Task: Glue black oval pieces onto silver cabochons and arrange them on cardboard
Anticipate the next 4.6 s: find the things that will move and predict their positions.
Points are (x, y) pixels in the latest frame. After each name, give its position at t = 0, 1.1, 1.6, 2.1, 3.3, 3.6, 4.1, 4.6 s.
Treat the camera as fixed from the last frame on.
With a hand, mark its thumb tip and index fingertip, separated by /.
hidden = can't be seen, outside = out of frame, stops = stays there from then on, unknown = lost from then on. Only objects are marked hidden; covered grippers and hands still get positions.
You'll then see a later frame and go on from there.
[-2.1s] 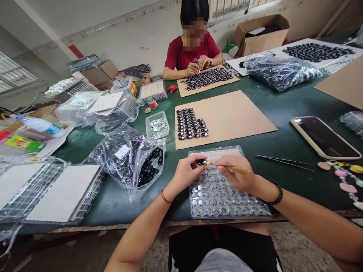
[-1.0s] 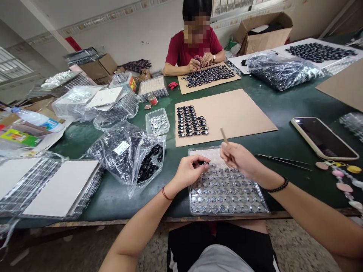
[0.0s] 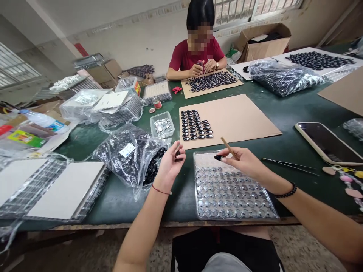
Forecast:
wooden pick-up stick with yellow tip: (229, 147) (207, 108) (225, 154) (227, 166) (256, 154) (249, 156) (243, 157) (236, 168)
black oval piece: (178, 153) (184, 148) (196, 157) (204, 167) hidden hidden (210, 166) (211, 165)
silver cabochon: hidden hidden hidden hidden (219, 158) (215, 161) (218, 161) (215, 165)
left hand: (185, 147)/(185, 146) (185, 145)/(187, 145) (200, 151)/(200, 155) (212, 165)/(212, 169) (190, 144)/(190, 139) (182, 138)/(182, 138) (221, 170)/(218, 168) (220, 168)/(219, 164)
right hand: (220, 160)/(217, 157) (209, 111)/(209, 114) (219, 157)/(223, 165) (218, 168)/(217, 170) (237, 154)/(230, 158) (232, 157)/(227, 161) (230, 157)/(224, 163) (224, 167)/(222, 171)

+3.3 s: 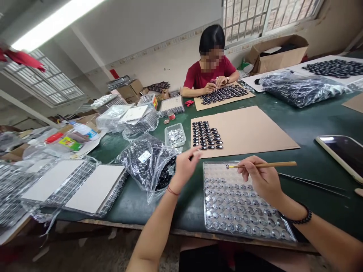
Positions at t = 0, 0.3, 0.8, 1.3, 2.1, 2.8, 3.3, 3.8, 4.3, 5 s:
wooden pick-up stick with yellow tip: (264, 165) (257, 166) (251, 167) (245, 177) (246, 179) (245, 156) (232, 159) (233, 158) (240, 144) (210, 120)
black oval piece: hidden hidden (219, 174) (220, 173) (220, 173) (220, 172) (221, 172) (223, 170) (229, 156) hidden
silver cabochon: (227, 166) (224, 169) (226, 170) (224, 174) (224, 172) hidden hidden hidden hidden hidden
left hand: (200, 152)/(200, 147) (193, 146)/(192, 146) (229, 179)/(227, 177) (229, 177)/(228, 173) (229, 176)/(228, 172) (228, 176)/(228, 172) (229, 176)/(228, 169) (224, 171)/(226, 168) (197, 154)/(197, 152) (203, 165)/(202, 155)
right hand: (244, 163)/(238, 167) (240, 166)/(236, 170) (238, 166)/(232, 172) (232, 175)/(230, 180) (232, 178)/(230, 181) (237, 156)/(236, 169) (226, 171)/(225, 166) (228, 170)/(226, 167) (230, 154)/(231, 153) (213, 124)/(214, 125)

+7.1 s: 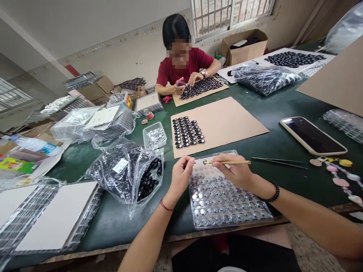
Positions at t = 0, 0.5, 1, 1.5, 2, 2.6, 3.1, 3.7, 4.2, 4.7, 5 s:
wooden pick-up stick with yellow tip: (230, 162) (232, 157) (235, 156) (235, 153) (228, 170) (227, 172) (226, 172) (216, 155) (218, 160) (221, 165) (220, 165)
black oval piece: hidden hidden (177, 165) (193, 163) (202, 168) (202, 168) (202, 169) (205, 170) (207, 167) (206, 163) (206, 163)
left hand: (195, 159)/(196, 164) (203, 166)/(204, 163) (181, 159)/(179, 152) (199, 163)/(200, 163) (210, 172)/(210, 165) (210, 172)/(210, 165) (208, 171)/(209, 165) (213, 175)/(212, 166) (204, 165)/(207, 175) (207, 168)/(207, 171) (207, 168)/(207, 174)
right hand: (214, 164)/(212, 165) (220, 159)/(216, 163) (221, 158)/(217, 162) (221, 155)/(218, 160) (214, 172)/(212, 173) (213, 172)/(211, 175) (212, 173)/(211, 175) (208, 169)/(207, 164) (211, 167)/(211, 165) (213, 164)/(210, 163) (213, 164)/(210, 164)

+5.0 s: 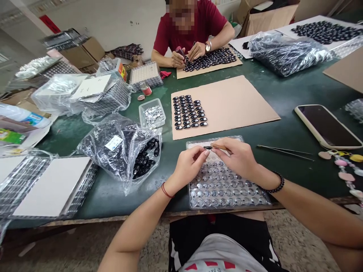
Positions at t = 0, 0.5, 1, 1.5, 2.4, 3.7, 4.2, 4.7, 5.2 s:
wooden pick-up stick with yellow tip: (223, 150) (221, 139) (223, 137) (219, 139) (224, 130) (245, 141) (220, 139) (221, 136) (231, 138)
left hand: (208, 152)/(208, 159) (205, 156)/(202, 164) (201, 149)/(199, 156) (205, 152)/(203, 159) (199, 148)/(197, 155) (203, 148)/(200, 152) (206, 152)/(208, 151) (198, 146)/(197, 154) (197, 146)/(199, 144)
right hand: (216, 149)/(212, 148) (211, 153)/(212, 152) (212, 150)/(213, 148) (212, 152)/(212, 151) (214, 142)/(214, 141) (232, 141)/(232, 151) (212, 144)/(217, 151) (207, 142)/(207, 148) (214, 141)/(212, 148)

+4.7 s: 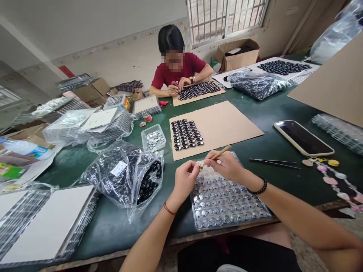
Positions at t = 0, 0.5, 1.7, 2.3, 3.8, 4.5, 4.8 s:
wooden pick-up stick with yellow tip: (217, 155) (225, 156) (233, 154) (224, 156) (226, 151) (220, 160) (222, 157)
silver cabochon: (201, 167) (202, 166) (206, 169) (204, 171) (206, 162) (204, 164) (206, 161)
left hand: (199, 165)/(199, 172) (198, 165)/(199, 163) (162, 176)/(164, 171) (158, 169)/(158, 169) (203, 162)/(200, 165) (204, 163)/(204, 169) (199, 160)/(198, 165)
right hand: (206, 161)/(207, 166) (212, 159)/(211, 165) (218, 157)/(216, 163) (214, 160)/(213, 167) (215, 151)/(214, 160) (210, 162)/(208, 167) (212, 157)/(210, 162)

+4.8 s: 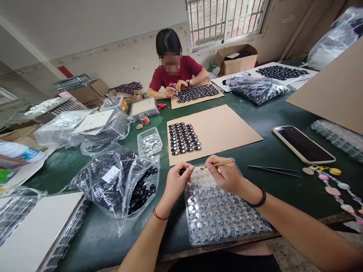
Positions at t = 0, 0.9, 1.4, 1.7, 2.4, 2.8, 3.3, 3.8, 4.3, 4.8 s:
wooden pick-up stick with yellow tip: (219, 164) (215, 171) (216, 176) (215, 154) (212, 150) (193, 118) (184, 120) (225, 155) (218, 162) (220, 169)
black oval piece: (183, 172) (193, 174) (194, 176) (195, 176) (202, 162) (190, 125) hidden hidden hidden hidden
black oval piece: hidden hidden hidden hidden (196, 176) (193, 173) (201, 182) (191, 168) (190, 178) (190, 176)
left hand: (195, 166)/(194, 171) (204, 176)/(204, 169) (203, 175)/(205, 170) (205, 176)/(205, 171) (205, 181)/(199, 164) (196, 172)/(199, 169) (206, 180)/(208, 181) (192, 165)/(193, 165) (200, 172)/(198, 177) (199, 170)/(199, 177)
right hand: (208, 164)/(207, 169) (204, 174)/(202, 177) (202, 177)/(202, 180) (209, 154)/(211, 166) (205, 162)/(202, 157) (194, 125)/(192, 123) (187, 122)/(188, 124) (212, 156)/(214, 164) (211, 168)/(214, 173) (205, 173)/(205, 175)

